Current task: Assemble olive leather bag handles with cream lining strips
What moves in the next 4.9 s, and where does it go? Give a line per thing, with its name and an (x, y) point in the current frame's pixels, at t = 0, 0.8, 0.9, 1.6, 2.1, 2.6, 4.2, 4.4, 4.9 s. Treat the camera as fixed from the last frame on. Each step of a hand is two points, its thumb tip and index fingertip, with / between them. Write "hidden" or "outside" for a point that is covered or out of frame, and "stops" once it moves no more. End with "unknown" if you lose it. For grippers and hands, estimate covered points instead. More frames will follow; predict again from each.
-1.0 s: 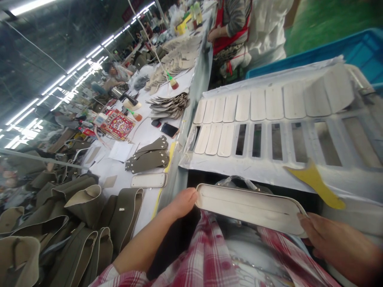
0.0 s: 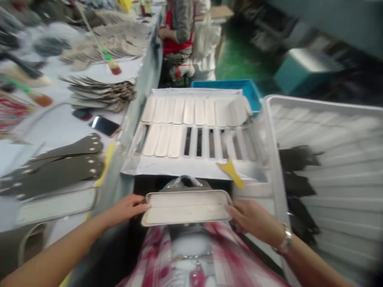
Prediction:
olive leather bag piece with cream lining strip: (187, 208) (185, 205) (185, 205) (183, 204) (192, 208) (190, 205) (194, 213) (192, 209) (190, 211)
left hand: (155, 204)/(142, 211) (212, 226)/(220, 211) (215, 228)/(221, 211) (224, 243)/(223, 211) (145, 207)/(139, 206) (152, 206)/(148, 203) (194, 203)/(205, 196) (173, 199)/(187, 194) (166, 202)/(180, 194)
right hand: (230, 206)/(239, 222) (226, 200)/(233, 217) (228, 199)/(234, 218) (223, 206)/(235, 212) (223, 207)/(235, 213) (224, 205)/(239, 210) (216, 196)/(210, 194) (210, 195)/(202, 195) (182, 193)/(176, 195)

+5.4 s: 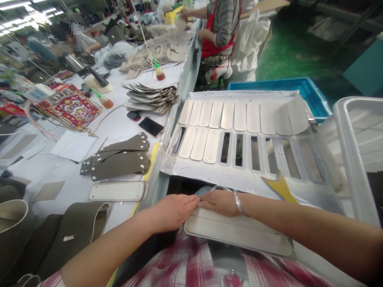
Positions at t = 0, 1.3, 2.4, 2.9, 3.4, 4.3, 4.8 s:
olive leather bag piece with cream lining strip: (238, 231) (241, 231) (239, 227) (239, 227) (237, 227) (232, 227) (230, 229)
left hand: (191, 214)/(201, 203) (270, 262)/(270, 261) (247, 249)/(244, 244) (241, 238)/(238, 240) (211, 233)/(210, 235) (190, 230)/(190, 228) (187, 227)/(187, 229)
right hand: (198, 203)/(198, 208) (299, 269)/(293, 269) (266, 243)/(259, 259) (249, 238)/(243, 252) (234, 234)/(228, 249) (207, 228)/(201, 242) unknown

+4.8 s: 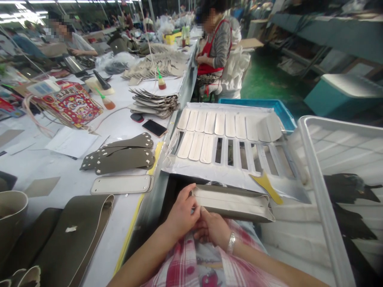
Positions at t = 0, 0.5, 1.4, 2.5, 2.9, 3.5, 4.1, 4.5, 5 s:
olive leather bag piece with cream lining strip: (232, 203) (235, 208) (242, 210) (235, 203) (231, 207) (230, 210) (235, 211) stops
yellow plastic scraper: (267, 186) (267, 186) hidden (274, 207) (273, 207) (276, 212) (276, 218) (280, 229) (303, 222)
left hand: (196, 207)/(196, 208) (204, 207)/(196, 187) (215, 202)/(204, 180) (269, 190)/(273, 205) (260, 184)/(271, 208) (266, 192)/(256, 208) (271, 198)/(271, 207) (277, 213)/(271, 201) (278, 202)/(267, 206)

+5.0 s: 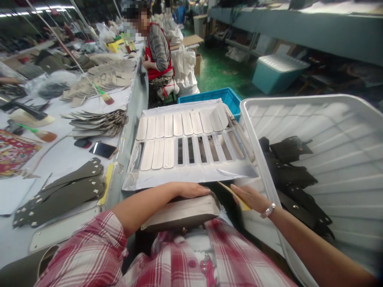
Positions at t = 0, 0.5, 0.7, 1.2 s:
yellow plastic scraper: (238, 199) (248, 228) (243, 226) (233, 219)
left hand: (211, 191)/(210, 196) (217, 224)/(212, 188) (215, 219)/(214, 187) (210, 215)/(217, 187)
right hand: (229, 184)/(237, 201) (239, 220)/(236, 221) (233, 221)/(232, 221) (223, 215)/(223, 217)

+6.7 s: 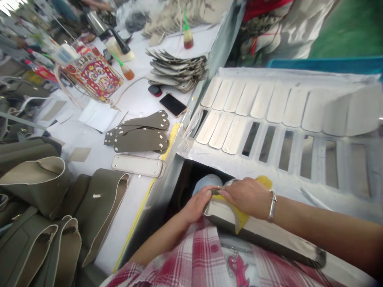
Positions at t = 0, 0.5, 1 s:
olive leather bag piece with cream lining strip: (263, 233) (235, 220) (255, 239)
yellow plastic scraper: (242, 209) (298, 277) (232, 285)
left hand: (209, 190)/(220, 187) (215, 197)/(221, 193) (203, 198)/(216, 193)
right hand: (220, 191)/(231, 197) (281, 261)/(281, 257) (224, 263)/(226, 263)

